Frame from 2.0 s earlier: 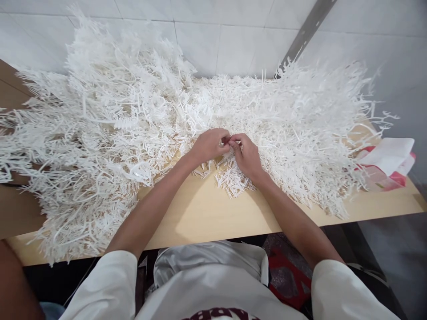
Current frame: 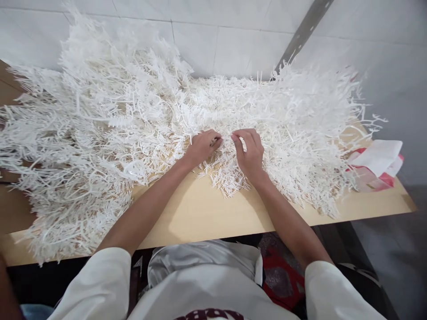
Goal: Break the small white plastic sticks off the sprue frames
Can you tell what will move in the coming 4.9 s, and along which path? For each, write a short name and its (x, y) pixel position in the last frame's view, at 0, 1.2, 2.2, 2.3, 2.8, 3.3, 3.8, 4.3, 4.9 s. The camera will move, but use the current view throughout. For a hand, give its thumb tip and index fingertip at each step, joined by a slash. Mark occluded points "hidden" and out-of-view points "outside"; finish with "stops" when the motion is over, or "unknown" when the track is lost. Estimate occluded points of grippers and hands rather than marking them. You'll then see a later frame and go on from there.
small white plastic sprue piece: (240, 142) (225, 139) (249, 145) (245, 142) (227, 145) (229, 143) (232, 145) (231, 143) (228, 141)
right hand: (236, 139)/(231, 135) (225, 143)/(222, 138) (243, 138)/(240, 144) (240, 136)/(237, 138) (225, 147)/(222, 145) (227, 140)/(228, 142) (230, 142)/(227, 143) (259, 138)/(249, 134) (227, 142)/(227, 143)

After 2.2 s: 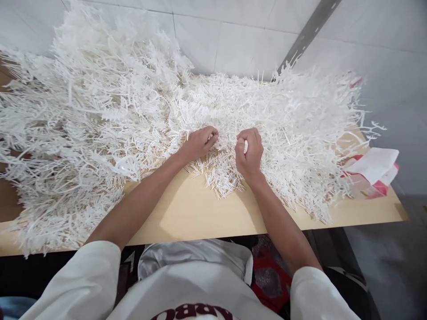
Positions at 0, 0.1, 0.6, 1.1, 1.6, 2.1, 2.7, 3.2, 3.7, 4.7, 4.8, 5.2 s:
small metal clipper: (210, 137) (212, 136) (211, 136) (209, 137) (211, 143) (209, 142) (210, 142) (214, 145) (214, 147) (215, 143) (216, 144) (216, 147)
small white plastic sprue piece: (245, 146) (241, 142) (224, 145) (225, 143) (229, 145) (227, 143) (225, 141) (227, 141) (233, 142) (228, 138) (229, 137) (225, 141)
left hand: (216, 137)/(216, 139) (217, 136)/(217, 138) (216, 133)/(214, 137) (218, 137)/(216, 137) (223, 144)/(218, 147) (222, 140)/(212, 148) (221, 137)/(221, 140) (222, 147)/(222, 144) (225, 145)/(217, 151) (221, 143)/(221, 142) (222, 144)/(221, 143) (218, 147)/(218, 144)
right hand: (240, 139)/(236, 145) (236, 136)/(234, 138) (221, 147)/(219, 145) (223, 140)/(224, 142) (226, 142)/(223, 143) (255, 139)/(245, 135) (224, 142)/(223, 143) (227, 139)/(227, 143) (229, 136)/(231, 144) (225, 141)/(228, 133) (225, 141)/(228, 131) (225, 144)/(219, 138)

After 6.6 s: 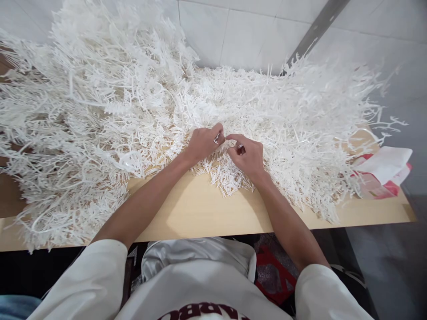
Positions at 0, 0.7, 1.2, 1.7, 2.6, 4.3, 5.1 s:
branched white plastic sprue frame: hidden hidden (219, 135) (221, 137) (227, 132) (236, 129) (238, 134)
left hand: (221, 136)/(220, 136) (224, 140)/(224, 139) (216, 115)/(218, 122) (215, 109)/(223, 116) (225, 130)/(222, 130) (241, 126)/(224, 132) (233, 136)/(230, 137)
right hand: (234, 147)/(227, 138) (233, 141)/(227, 142) (236, 136)/(235, 146) (231, 138)/(227, 133) (231, 137)/(237, 125) (235, 134)/(233, 127) (246, 128)/(244, 124)

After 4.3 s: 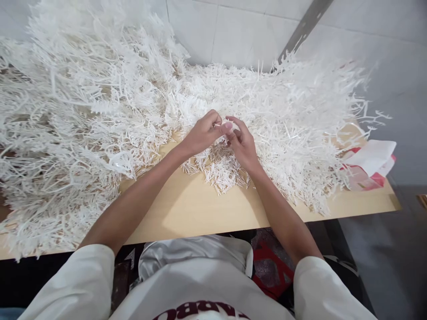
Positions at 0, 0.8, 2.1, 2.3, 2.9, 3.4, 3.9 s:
small metal clipper: hidden (215, 134) (213, 135) (215, 134) (215, 134) (216, 134) (225, 139)
branched white plastic sprue frame: (228, 126) (230, 131) (223, 135) (223, 135) (228, 144) (225, 133) (229, 140)
left hand: (232, 123)/(216, 129) (226, 134)/(223, 135) (223, 134)/(220, 137) (222, 134)/(217, 137) (219, 136)/(216, 137) (225, 132)/(220, 136) (228, 133)/(221, 139)
right hand: (227, 131)/(225, 124) (237, 124)/(235, 121) (223, 133)/(227, 142) (222, 136)/(226, 144) (230, 145)/(234, 151) (227, 129)/(226, 141) (233, 133)/(237, 146)

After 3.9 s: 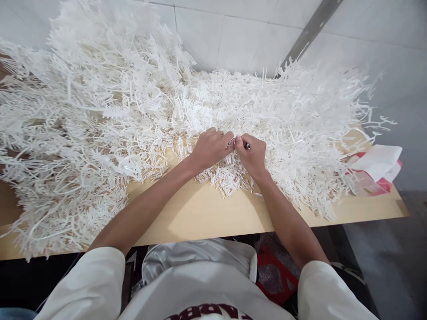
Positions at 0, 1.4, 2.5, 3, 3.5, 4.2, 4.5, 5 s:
small metal clipper: (230, 143) (221, 136) (228, 145) (222, 139) (222, 138) (220, 133) (218, 133) (218, 136)
branched white plastic sprue frame: (234, 144) (229, 137) (230, 146) (231, 137) (231, 139) (228, 137) (224, 140) (224, 145)
left hand: (234, 138)/(226, 143) (226, 138)/(226, 135) (224, 141)/(222, 144) (229, 138)/(225, 138) (230, 139)/(225, 141) (232, 134)/(226, 138) (229, 135)/(222, 139) (232, 139)/(223, 144)
right hand: (239, 137)/(242, 150) (230, 138)/(228, 137) (231, 146)/(234, 149) (231, 139)/(233, 138) (231, 137)/(234, 145) (233, 136)/(227, 132) (231, 143)/(233, 151) (228, 146)/(232, 153)

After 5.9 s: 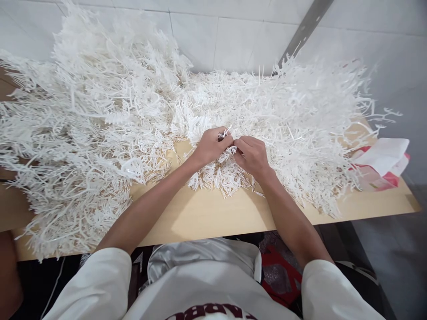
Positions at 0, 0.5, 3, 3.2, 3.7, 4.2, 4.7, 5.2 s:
small metal clipper: (222, 136) (212, 130) hidden hidden (206, 152) (205, 149) (207, 154) (212, 154)
branched white plastic sprue frame: (228, 148) (222, 144) (235, 137) (233, 135) (229, 138) (219, 140) (219, 150) (221, 152)
left hand: (229, 138)/(223, 144) (223, 130)/(216, 137) unknown
right hand: (238, 147)/(235, 154) (228, 147)/(230, 155) (230, 137)/(229, 132) (232, 136)/(232, 123) (224, 141)/(229, 125) (221, 145)/(221, 130) (221, 151)/(215, 142) (222, 148)/(220, 151)

